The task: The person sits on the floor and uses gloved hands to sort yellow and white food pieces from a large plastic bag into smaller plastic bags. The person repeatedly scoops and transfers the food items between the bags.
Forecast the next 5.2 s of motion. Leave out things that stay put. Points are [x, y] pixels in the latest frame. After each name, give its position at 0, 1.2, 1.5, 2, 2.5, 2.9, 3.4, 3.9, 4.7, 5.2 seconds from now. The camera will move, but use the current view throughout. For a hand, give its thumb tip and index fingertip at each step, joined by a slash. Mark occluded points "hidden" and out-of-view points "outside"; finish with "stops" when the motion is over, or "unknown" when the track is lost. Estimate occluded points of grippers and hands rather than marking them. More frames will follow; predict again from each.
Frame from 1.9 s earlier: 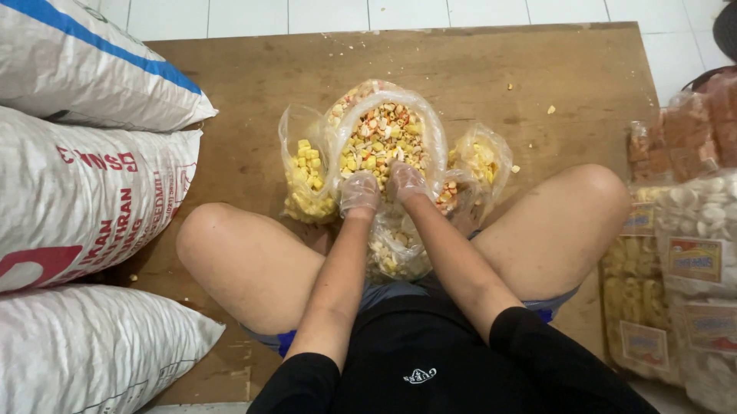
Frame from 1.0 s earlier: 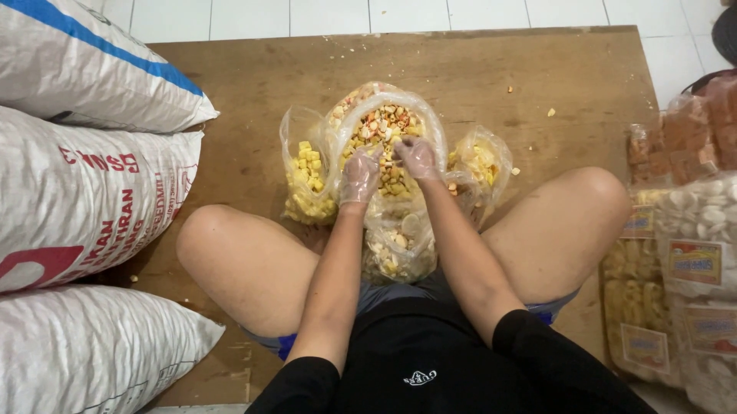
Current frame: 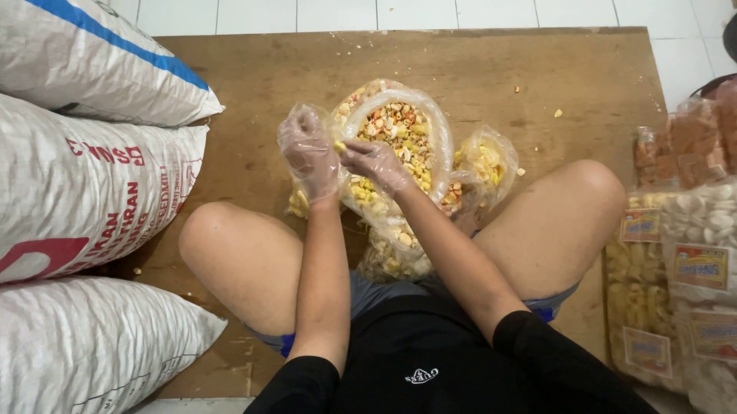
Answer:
yellow food pieces: hidden hidden hidden hidden hidden hidden hidden hidden [398, 133] [373, 134]
left hand: [314, 113]/[316, 121] [379, 186]/[376, 190] [379, 185]/[377, 190] [381, 186]/[378, 188] [379, 186]/[379, 188] [381, 183]/[378, 184] [380, 187]/[380, 182] [381, 184]/[382, 182] [383, 146]/[378, 132] [412, 210]/[408, 207]
right hand: [344, 153]/[343, 142] [398, 173]/[397, 177] [399, 176]/[397, 177] [399, 182]/[399, 186] [397, 180]/[401, 182] [400, 177]/[401, 178] [397, 168]/[395, 164] [401, 165]/[397, 160] [405, 127]/[409, 121] [378, 130]/[381, 125]

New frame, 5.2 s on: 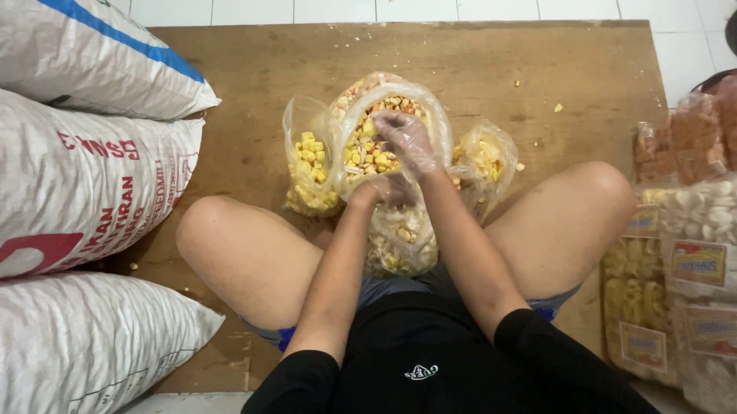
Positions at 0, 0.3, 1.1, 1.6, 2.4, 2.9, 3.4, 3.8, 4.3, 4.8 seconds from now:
yellow food pieces: [371, 127] [349, 143] hidden hidden hidden hidden hidden hidden hidden hidden
left hand: [410, 203]/[406, 200] [403, 198]/[402, 195] [367, 173]/[364, 175] [367, 175]/[367, 179] [384, 155]/[381, 148] [405, 203]/[406, 204] [405, 198]/[389, 188] [373, 178]/[363, 171] [374, 176]/[371, 181] [375, 181]/[375, 187]
right hand: [376, 122]/[379, 117] [356, 136]/[353, 129] [403, 169]/[409, 170] [411, 169]/[419, 169] [398, 172]/[400, 172] [408, 132]/[412, 132] [351, 149]/[351, 137] [374, 150]/[374, 135] [409, 180]/[413, 180] [398, 177]/[401, 175]

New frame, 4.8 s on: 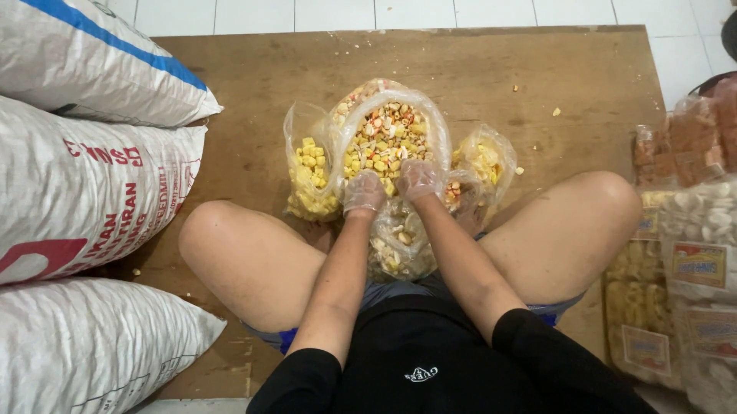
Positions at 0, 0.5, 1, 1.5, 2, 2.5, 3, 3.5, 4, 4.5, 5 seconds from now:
left hand: [375, 191]/[375, 196] [378, 189]/[381, 193] [393, 147]/[387, 144] [331, 144]/[327, 148] [347, 133]/[347, 133] [353, 142]/[350, 141] [332, 133]/[333, 138] [308, 119]/[308, 120] [394, 152]/[394, 152] [379, 192]/[375, 193] [383, 187]/[378, 193]
right hand: [398, 186]/[401, 183] [383, 168]/[389, 164] [393, 150]/[399, 141] [366, 152]/[364, 141] [378, 198]/[379, 187] [381, 195]/[384, 190] [384, 133]/[378, 130] [364, 136]/[358, 120] [409, 178]/[413, 173] [411, 186]/[414, 188] [421, 166]/[424, 168]

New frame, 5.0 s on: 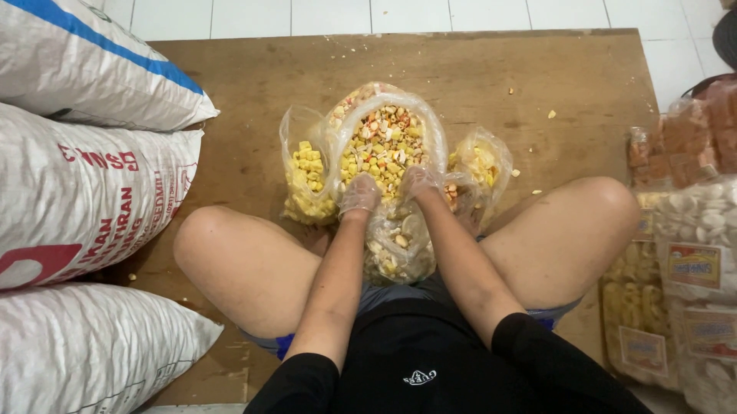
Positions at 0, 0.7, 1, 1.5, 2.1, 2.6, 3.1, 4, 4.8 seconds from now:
yellow food pieces: hidden [409, 142] [407, 139] [392, 129] [334, 151] hidden hidden hidden hidden
left hand: [379, 188]/[375, 193] [381, 158]/[376, 157] [380, 158]/[372, 151] [348, 142]/[343, 140] [300, 117]/[299, 122] [338, 124]/[339, 123] [386, 181]/[369, 172] [374, 187]/[372, 189] [369, 137]/[360, 129]
right hand: [417, 166]/[420, 169] [412, 134]/[410, 127] [411, 134]/[406, 123] [399, 129]/[393, 119] [341, 134]/[336, 129] [367, 126]/[360, 119] [406, 176]/[411, 170] [412, 169]/[416, 173] [390, 135]/[395, 125]

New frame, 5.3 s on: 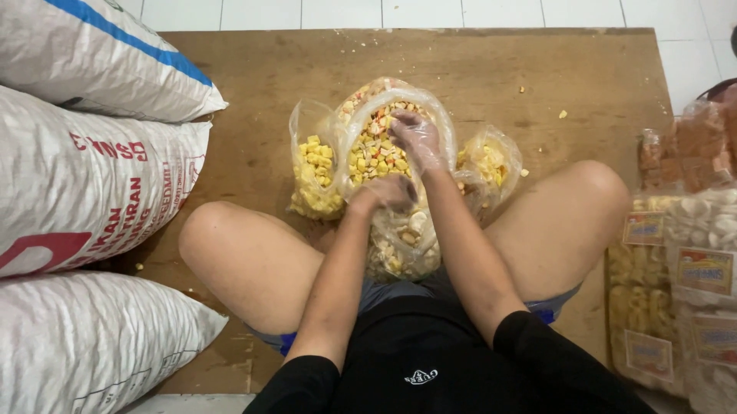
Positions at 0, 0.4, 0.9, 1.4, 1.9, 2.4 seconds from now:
left hand: [411, 213]/[416, 204] [405, 196]/[402, 194] [376, 178]/[371, 184] [375, 180]/[368, 182] [376, 181]/[374, 185] [380, 185]/[381, 192]
right hand: [391, 123]/[395, 113] [361, 131]/[358, 111] [406, 175]/[407, 174] [405, 188]/[408, 197] [403, 179]/[406, 181] [403, 178]/[406, 181]

